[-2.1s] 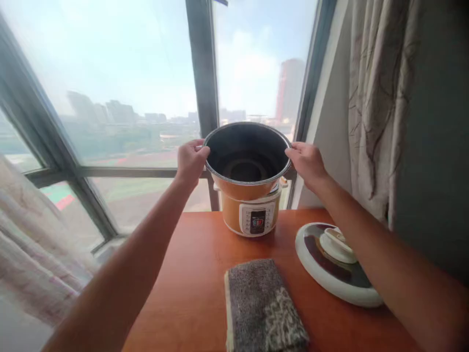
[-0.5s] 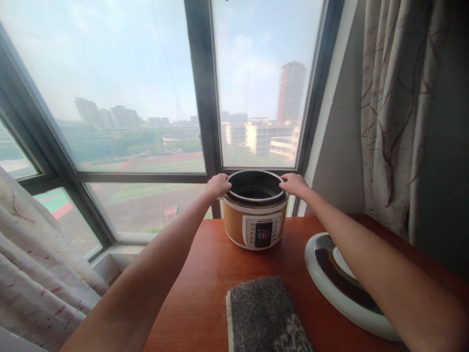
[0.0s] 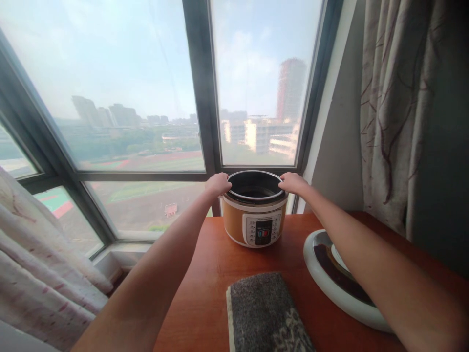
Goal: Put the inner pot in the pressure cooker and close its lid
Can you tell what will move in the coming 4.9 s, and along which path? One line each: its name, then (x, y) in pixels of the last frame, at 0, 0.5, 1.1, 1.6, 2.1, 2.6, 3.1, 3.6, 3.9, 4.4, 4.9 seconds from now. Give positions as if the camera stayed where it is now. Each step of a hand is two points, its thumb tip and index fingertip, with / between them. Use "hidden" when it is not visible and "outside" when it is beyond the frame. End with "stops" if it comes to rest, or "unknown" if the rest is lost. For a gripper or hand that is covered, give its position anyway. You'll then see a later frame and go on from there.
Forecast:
black-lined inner pot: (255, 186) (255, 189) (257, 195) (257, 196) (257, 196) (257, 196) (257, 196) (257, 196) (257, 196) hidden hidden
gold and white pressure cooker body: (254, 221) (255, 228) (257, 239) stops
white and brown cooker lid: (344, 280) (344, 280) (344, 280) (344, 280) (344, 280) (365, 283) (372, 280) (394, 235) (305, 192) (247, 196) (252, 196)
left hand: (229, 187)/(230, 185) (228, 189)/(232, 186) (227, 194)/(231, 187) (207, 206)/(210, 199) (223, 237)/(223, 233) (225, 237)/(224, 228) (231, 241)/(223, 227) stops
right hand: (281, 187)/(280, 185) (284, 191)/(283, 188) (291, 197)/(288, 196) (299, 200)/(298, 192) (344, 225)/(347, 217) (337, 245)/(344, 241) (349, 239)/(349, 235) (367, 180)/(369, 175) (300, 155)/(306, 152) (241, 168)/(253, 167) (244, 171)/(253, 169)

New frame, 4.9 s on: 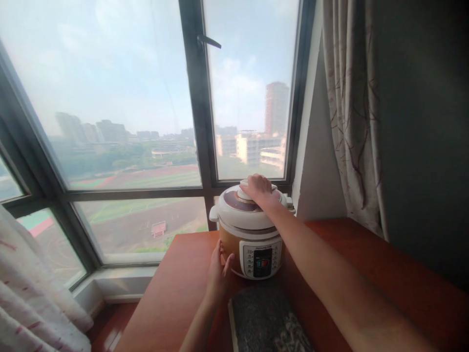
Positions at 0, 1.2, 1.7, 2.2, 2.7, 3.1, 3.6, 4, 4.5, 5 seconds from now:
left hand: (230, 255)/(221, 241) (230, 255)/(221, 240) (230, 254)/(221, 241) (230, 254)/(221, 240) (230, 254)/(221, 241) (230, 254)/(221, 241) (230, 255)/(221, 242) (219, 245)/(213, 235) (216, 228)/(211, 218) (230, 221)/(227, 210)
right hand: (241, 185)/(249, 184) (239, 189)/(246, 186) (240, 188)/(248, 186) (240, 187)/(248, 185) (240, 191)/(247, 189) (240, 191)/(247, 190) (244, 183)/(247, 185) (297, 202)/(293, 203) (294, 217)/(286, 212) (291, 213)/(283, 209)

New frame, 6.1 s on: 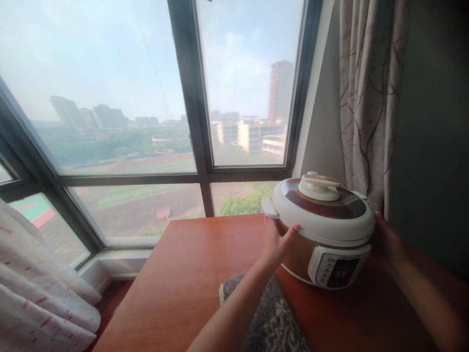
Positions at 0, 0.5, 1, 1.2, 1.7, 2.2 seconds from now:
gray patterned folded cloth: (268, 317) (268, 317) (260, 325) (258, 326) (243, 304) (244, 311)
left hand: (297, 225)/(278, 205) (289, 243)/(277, 221) (263, 351)/(265, 317) outside/(264, 317) (243, 344)/(250, 290) (252, 324)/(255, 295)
right hand: (371, 213)/(357, 211) (414, 229)/(401, 223) (294, 343)/(286, 313) (284, 341)/(274, 318) (267, 311)/(259, 298) (267, 309)/(263, 310)

